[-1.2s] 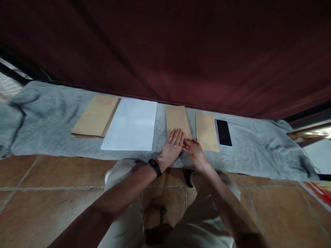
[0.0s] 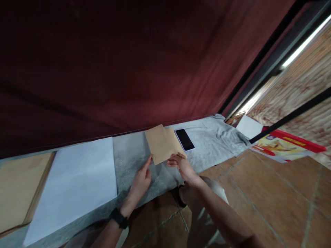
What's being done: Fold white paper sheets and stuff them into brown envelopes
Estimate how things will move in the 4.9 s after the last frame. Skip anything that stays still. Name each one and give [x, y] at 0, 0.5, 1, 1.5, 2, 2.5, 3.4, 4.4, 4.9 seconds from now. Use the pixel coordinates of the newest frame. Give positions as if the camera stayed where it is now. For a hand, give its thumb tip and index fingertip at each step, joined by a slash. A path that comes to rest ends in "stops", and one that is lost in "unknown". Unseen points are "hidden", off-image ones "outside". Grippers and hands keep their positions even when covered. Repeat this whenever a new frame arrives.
brown envelope: [159, 143] [169, 143] [171, 145] stops
white paper sheet: [79, 186] [79, 186] [79, 186] [79, 186] [79, 186] [79, 186] [76, 182] [141, 165] [140, 164]
left hand: [149, 170]/[152, 156] [157, 168]/[156, 161] [170, 160]/[165, 153] [171, 159]/[164, 151] [170, 161]/[164, 152] [154, 166]/[151, 155] [101, 203]/[105, 198] [147, 184]/[144, 174] [141, 177]/[140, 166]
right hand: [170, 155]/[172, 157] [179, 156]/[180, 156] [182, 155]/[182, 156] [181, 159]/[179, 162] [179, 159]/[180, 161] [174, 163]/[173, 164] [148, 177]/[147, 178] [158, 161]/[156, 159] [158, 163]/[155, 152]

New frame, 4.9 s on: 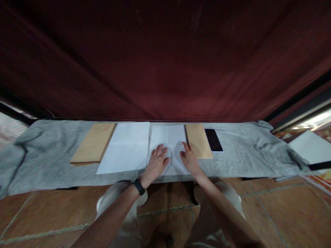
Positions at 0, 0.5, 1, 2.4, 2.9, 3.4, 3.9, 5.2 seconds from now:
left hand: [167, 159]/[167, 150] [168, 155]/[170, 146] [166, 153]/[163, 143] [175, 144]/[175, 137] [166, 137]/[163, 130] [172, 167]/[171, 154] [175, 175]/[173, 157] [159, 168]/[165, 169]
right hand: [183, 153]/[182, 143] [171, 154]/[170, 145] [172, 153]/[173, 143] [173, 153]/[173, 145] [172, 153]/[172, 144] [171, 151]/[170, 144] [170, 138]/[170, 132] [187, 171]/[180, 167]

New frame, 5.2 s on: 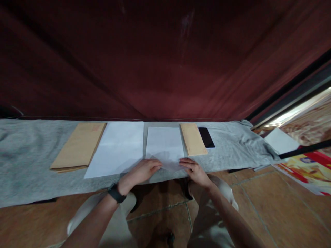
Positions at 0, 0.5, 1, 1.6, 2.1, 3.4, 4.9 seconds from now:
white paper sheet: [165, 151] [164, 151] [163, 148] [163, 147] [162, 146] [161, 143] [162, 142]
left hand: [158, 167]/[164, 168] [151, 164]/[151, 166] [150, 159]/[150, 161] [147, 156]/[147, 159] [147, 153]/[144, 157] [149, 147]/[144, 151] [146, 146]/[145, 142]
right hand: [185, 168]/[178, 165] [184, 162]/[182, 166] [182, 156]/[182, 160] [181, 153]/[181, 157] [179, 149]/[180, 151] [177, 142]/[178, 144] [177, 143]/[178, 139]

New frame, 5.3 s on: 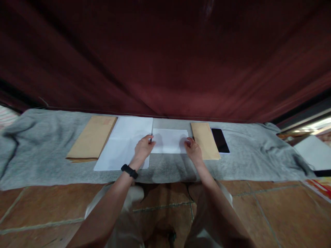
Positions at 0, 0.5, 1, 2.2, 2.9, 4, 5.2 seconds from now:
left hand: [154, 143]/[153, 138] [154, 142]/[153, 138] [153, 142]/[153, 137] [155, 142]/[155, 138] [174, 149]/[173, 140] [171, 152]/[172, 142] [167, 145]/[167, 136]
right hand: [186, 143]/[187, 139] [185, 143]/[187, 138] [185, 143]/[186, 140] [172, 148]/[173, 140] [176, 150]/[175, 140] [171, 144]/[170, 138] [172, 141]/[172, 134]

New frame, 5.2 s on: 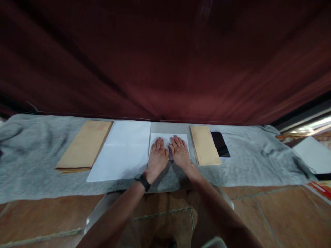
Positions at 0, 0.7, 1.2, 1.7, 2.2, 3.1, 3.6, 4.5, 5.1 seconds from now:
left hand: [166, 150]/[165, 140] [167, 144]/[163, 135] [163, 145]/[159, 135] [169, 147]/[169, 138] [167, 146]/[163, 137] [168, 145]/[163, 137] [170, 147]/[166, 138] [169, 148]/[167, 139] [172, 145]/[170, 137]
right hand: [171, 146]/[171, 139] [172, 147]/[171, 139] [175, 146]/[177, 138] [172, 145]/[171, 138] [176, 145]/[178, 137] [186, 144]/[188, 144] [190, 144]/[189, 142] [173, 146]/[172, 138] [175, 146]/[173, 137]

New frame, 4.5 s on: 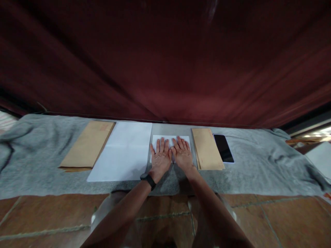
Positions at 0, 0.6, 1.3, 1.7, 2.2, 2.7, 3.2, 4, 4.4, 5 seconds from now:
right hand: [173, 148]/[173, 140] [175, 148]/[174, 140] [174, 145]/[175, 138] [174, 146]/[175, 138] [176, 147]/[175, 139] [175, 146]/[177, 138] [177, 146]/[178, 138] [178, 146]/[180, 138] [178, 146]/[180, 138] [174, 147]/[175, 139]

